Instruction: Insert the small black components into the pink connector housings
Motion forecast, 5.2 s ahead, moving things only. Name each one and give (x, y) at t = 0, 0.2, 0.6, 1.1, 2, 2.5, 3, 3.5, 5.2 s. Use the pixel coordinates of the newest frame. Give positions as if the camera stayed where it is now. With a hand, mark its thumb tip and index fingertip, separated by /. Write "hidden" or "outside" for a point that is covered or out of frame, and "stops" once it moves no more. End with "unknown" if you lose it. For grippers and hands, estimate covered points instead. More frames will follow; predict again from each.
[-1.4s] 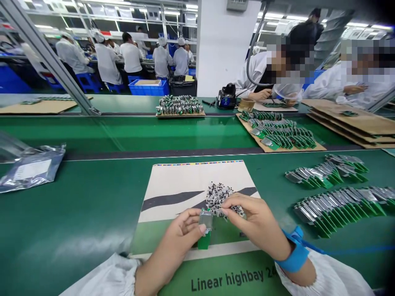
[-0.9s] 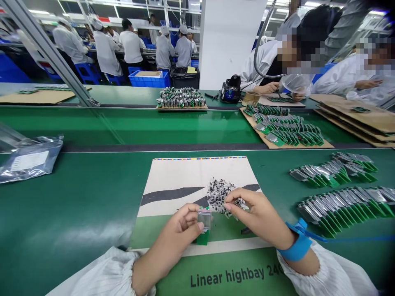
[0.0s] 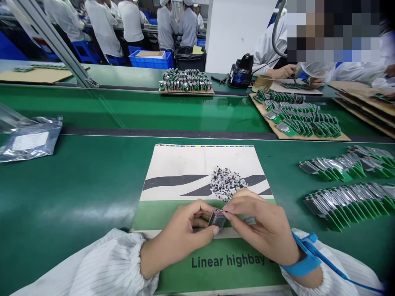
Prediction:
green circuit board with silver display and pink connector: (217, 220) (216, 220) (217, 220) (217, 219) (217, 219) (216, 222) (213, 224) (215, 216) (301, 170)
left hand: (220, 229)/(218, 222) (220, 230)/(217, 222) (219, 230)/(215, 221) (220, 229)/(216, 221) (219, 229)/(216, 221) (217, 232)/(217, 226) (215, 231)/(218, 229) (211, 225)/(213, 220) (202, 204)/(208, 197)
right hand: (230, 213)/(226, 217) (229, 213)/(235, 225) (229, 215)/(234, 229) (228, 216)/(234, 233) (226, 215)/(230, 210) (226, 218)/(228, 217) (225, 220)/(230, 231) (222, 224)/(220, 208) (245, 172)/(242, 167)

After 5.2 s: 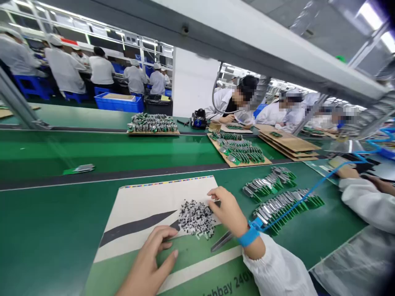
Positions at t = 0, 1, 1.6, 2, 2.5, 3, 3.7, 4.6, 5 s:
green circuit board with silver display and pink connector: (81, 169) (81, 169) (125, 164) (170, 216) (175, 249) (173, 256) (182, 254) stops
right hand: (210, 202)/(207, 198) (181, 223)/(178, 228) (191, 222)/(189, 225) (195, 230)/(191, 227) (193, 235)/(193, 228) (198, 226)/(198, 231) (194, 241)/(190, 246) (198, 246)/(201, 259) (197, 247)/(201, 258)

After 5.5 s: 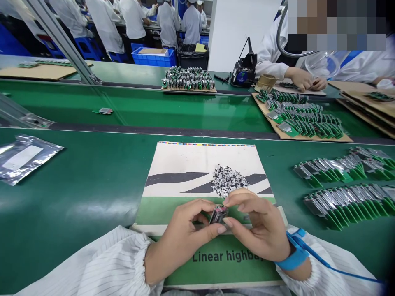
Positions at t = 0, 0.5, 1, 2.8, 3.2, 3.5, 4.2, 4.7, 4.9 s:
green circuit board with silver display and pink connector: (218, 215) (217, 219) (216, 223) (300, 169) (297, 172) stops
green circuit board with silver display and pink connector: (104, 111) (104, 111) (104, 111) (160, 111) (160, 107) (178, 119) (201, 183) (200, 185) (203, 193)
left hand: (226, 227)/(221, 218) (227, 230)/(221, 223) (225, 235)/(224, 222) (164, 115)/(160, 111) (169, 109)/(163, 104) (181, 121)/(177, 119) (199, 179)/(196, 175) (201, 182)/(197, 178) (208, 194)/(198, 187)
right hand: (230, 218)/(238, 215) (230, 217)/(237, 216) (230, 219)/(239, 219) (294, 169)/(296, 168) (235, 200)/(236, 201) (230, 200)/(232, 201) (233, 197)/(236, 204) (241, 188)/(238, 194) (240, 188)/(232, 187)

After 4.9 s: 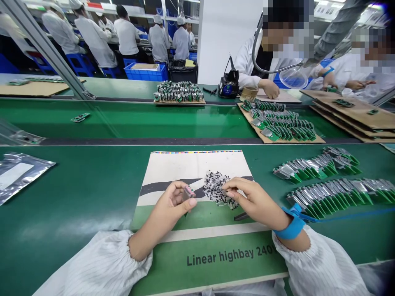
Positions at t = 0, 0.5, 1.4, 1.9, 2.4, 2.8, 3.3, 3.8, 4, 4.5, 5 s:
green circuit board with silver display and pink connector: (189, 193) (209, 221) (209, 220) (209, 221) (207, 219) (207, 221) (207, 221) (211, 221) (211, 221) (251, 170) (273, 169)
green circuit board with silver display and pink connector: (80, 118) (80, 118) (80, 118) (80, 118) (80, 118) (80, 118) (80, 118) (80, 118) (80, 118) (80, 118) (171, 112)
left hand: (198, 197)/(190, 192) (214, 221)/(216, 211) (218, 233)/(212, 224) (219, 235)/(213, 224) (216, 231)/(211, 222) (218, 234)/(213, 225) (216, 233)/(214, 224) (217, 234)/(214, 224) (216, 236)/(213, 225) (174, 150)/(174, 143) (173, 120)/(172, 118)
right hand: (228, 190)/(221, 190) (222, 203)/(223, 203) (222, 214)/(225, 218) (221, 216)/(226, 221) (221, 218)/(225, 209) (220, 219)/(222, 215) (219, 218)/(221, 220) (225, 221)/(223, 210) (220, 229)/(213, 209) (251, 168)/(248, 165) (271, 172)/(274, 174)

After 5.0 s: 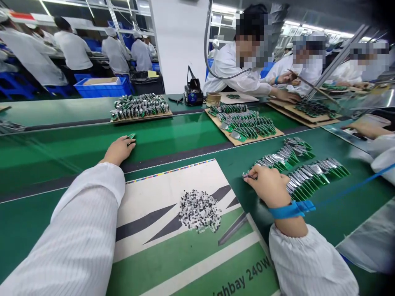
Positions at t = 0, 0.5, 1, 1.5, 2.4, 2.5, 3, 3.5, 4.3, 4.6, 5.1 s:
green circuit board with silver display and pink connector: (130, 137) (118, 138) hidden hidden outside outside outside outside outside outside outside
left hand: (138, 143)/(137, 140) (124, 141)/(124, 130) (144, 212)/(143, 196) (156, 251)/(163, 246) outside/(203, 284) outside/(204, 289) outside/(203, 285) outside/(201, 290) outside outside outside
right hand: (248, 178)/(250, 180) (212, 220)/(214, 223) (213, 221)/(215, 232) (213, 220)/(215, 232) (202, 272)/(190, 288) (201, 280)/outside (203, 273)/outside (199, 277)/outside (198, 281)/outside (200, 279)/(201, 280) (196, 287)/(201, 283)

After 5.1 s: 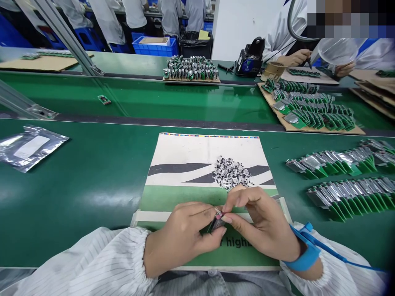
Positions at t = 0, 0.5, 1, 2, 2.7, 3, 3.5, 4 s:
green circuit board with silver display and pink connector: (217, 221) (216, 220) (222, 216) (220, 211) (281, 154) (291, 162) (287, 165) (287, 165)
green circuit board with silver display and pink connector: (104, 99) (104, 99) (104, 99) (104, 99) (104, 99) (165, 98) (172, 97) (187, 96)
left hand: (222, 226)/(221, 229) (221, 222)/(225, 219) (221, 220)/(230, 217) (219, 216)/(229, 207) (166, 120)/(165, 114) (167, 104)/(161, 95) (176, 102)/(173, 100) (167, 83)/(177, 87)
right hand: (228, 216)/(239, 213) (225, 215)/(234, 212) (226, 223)/(235, 213) (225, 219)/(230, 206) (278, 159)/(279, 158) (288, 165)/(288, 163) (233, 190)/(236, 194) (240, 184)/(235, 194)

